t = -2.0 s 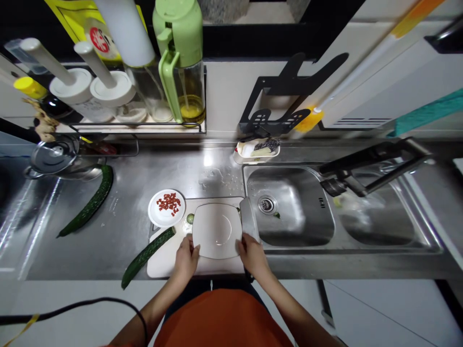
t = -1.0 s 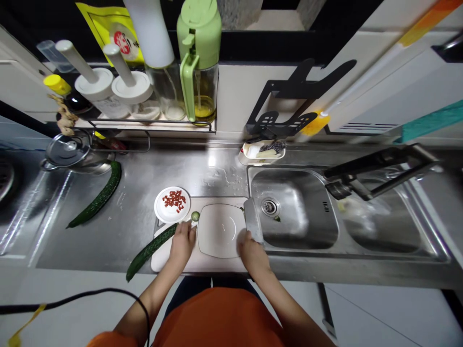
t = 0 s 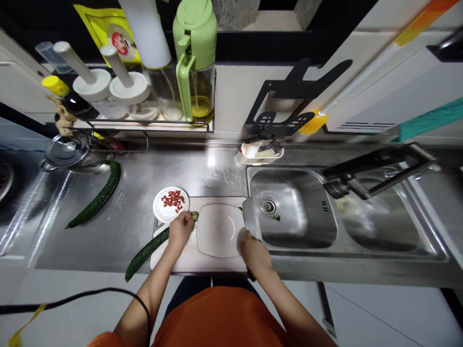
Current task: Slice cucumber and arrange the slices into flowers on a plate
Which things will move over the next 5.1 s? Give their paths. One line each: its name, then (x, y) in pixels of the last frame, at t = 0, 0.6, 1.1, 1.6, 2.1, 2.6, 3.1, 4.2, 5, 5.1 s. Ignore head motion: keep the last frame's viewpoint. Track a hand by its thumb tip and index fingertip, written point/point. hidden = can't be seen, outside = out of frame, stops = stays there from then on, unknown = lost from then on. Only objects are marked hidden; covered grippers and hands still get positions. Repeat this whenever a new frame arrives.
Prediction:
thin cucumber slice: hidden hidden hidden (195, 214) (216, 230) (218, 226) (223, 212) (222, 209) stops
left hand: (192, 218)/(191, 218) (190, 217)/(190, 216) (191, 217)/(190, 220) (193, 219)/(192, 218) (214, 227)/(215, 225) (218, 222)/(216, 224) (219, 211)/(220, 210) (218, 215)/(222, 208) (216, 219)/(222, 209) (214, 219)/(222, 209)
right hand: (244, 242)/(246, 237) (228, 235)/(228, 231) (228, 235)/(228, 232) (224, 233)/(222, 229) (218, 227)/(215, 227) (222, 227)/(218, 227) (227, 216)/(226, 217) (227, 220)/(223, 214) stops

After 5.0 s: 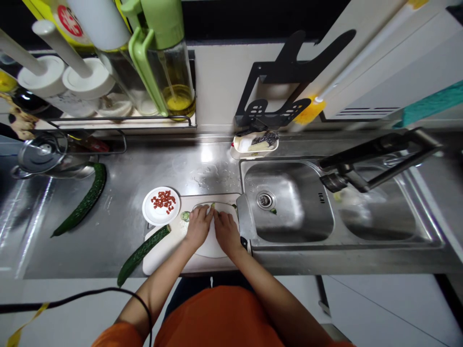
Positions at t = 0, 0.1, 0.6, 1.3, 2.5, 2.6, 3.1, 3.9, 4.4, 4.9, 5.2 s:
thin cucumber slice: hidden hidden hidden (184, 217) (208, 224) (208, 224) (210, 222) (213, 211) stops
left hand: (208, 218)/(215, 207) (207, 218)/(214, 207) (183, 221)/(181, 216) (181, 220)/(181, 219) (205, 219)/(207, 226) (206, 218)/(207, 225) (209, 219)/(207, 217) (208, 213)/(211, 210) stops
right hand: (219, 222)/(213, 211) (219, 222)/(214, 211) (220, 227)/(215, 216) (219, 233)/(214, 227) (210, 224)/(210, 225) (209, 224)/(210, 226) (214, 223)/(213, 226) (218, 207)/(216, 210) (218, 207)/(217, 208) (221, 209)/(219, 212) (221, 217)/(217, 210)

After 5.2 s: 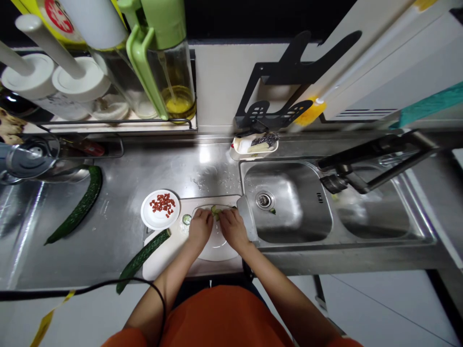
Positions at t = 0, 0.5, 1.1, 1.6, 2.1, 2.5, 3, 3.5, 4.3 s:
left hand: (210, 216)/(213, 215) (209, 216)/(212, 214) (185, 225)/(184, 217) (187, 223)/(184, 216) (186, 221)/(184, 214) (186, 221)/(184, 215) (186, 221)/(184, 218) (184, 222)/(184, 217) (185, 224)/(185, 224)
right hand: (221, 220)/(217, 213) (221, 221)/(216, 214) (221, 230)/(216, 225) (219, 239)/(214, 235) (219, 241)/(213, 237) stops

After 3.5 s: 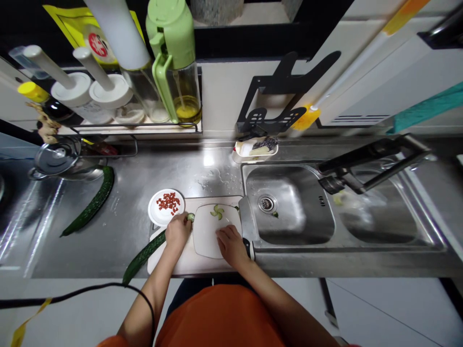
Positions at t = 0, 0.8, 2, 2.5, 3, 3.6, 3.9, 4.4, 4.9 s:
thin cucumber slice: (190, 217) (190, 216) (222, 232) (228, 229) (231, 228) stops
left hand: (188, 219)/(188, 215) (189, 221)/(189, 222) (220, 232)/(221, 230) (224, 232)/(223, 231) (226, 230)/(228, 229) stops
right hand: (220, 237)/(215, 235) (220, 238)/(214, 236) (223, 233)/(223, 235) (232, 230)/(232, 236) (236, 225)/(236, 226) (236, 244)/(232, 230) (236, 243)/(234, 228) stops

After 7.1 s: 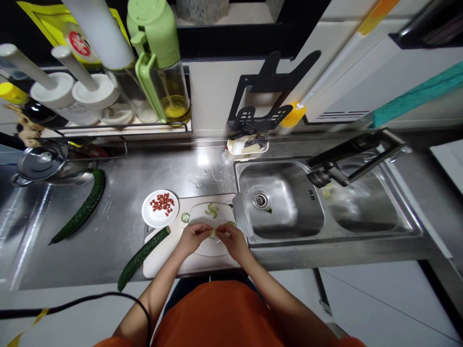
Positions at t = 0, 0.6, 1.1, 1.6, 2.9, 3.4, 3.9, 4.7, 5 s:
thin cucumber slice: (213, 233) (224, 237) (226, 229) (227, 224) stops
left hand: (213, 231)/(212, 230) (224, 235)/(222, 237) (224, 228)/(224, 228) (224, 222)/(225, 223) (224, 226)/(227, 225) (224, 227)/(227, 227) (225, 228)/(227, 228) (187, 221)/(188, 214) (184, 222)/(182, 216)
right hand: (218, 231)/(216, 232) (228, 245)/(223, 245) (234, 237)/(228, 237) (232, 231)/(228, 232) (230, 231)/(230, 233) (231, 233)/(230, 233) (230, 235)/(227, 225) (230, 235)/(227, 227) (225, 237)/(222, 229)

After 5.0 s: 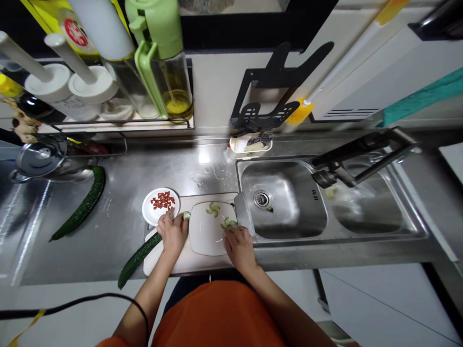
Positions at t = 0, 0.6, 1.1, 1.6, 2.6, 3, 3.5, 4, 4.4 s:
thin cucumber slice: (186, 215) (186, 214) (196, 223) (208, 232) (214, 241) stops
left hand: (185, 221)/(183, 215) (185, 219)/(183, 218) (194, 225)/(192, 225) (208, 230)/(209, 233) (212, 237)/(214, 237) (210, 240)/(213, 240) (210, 240)/(212, 242) (210, 244)/(215, 244) (211, 245)/(215, 244)
right hand: (227, 237)/(223, 228) (224, 239)/(221, 233) (216, 234)/(210, 229) (213, 231)/(211, 233) (221, 245)/(217, 246) (219, 244)/(216, 248) (219, 247)/(216, 250) (219, 256)/(214, 258) (219, 255)/(214, 258)

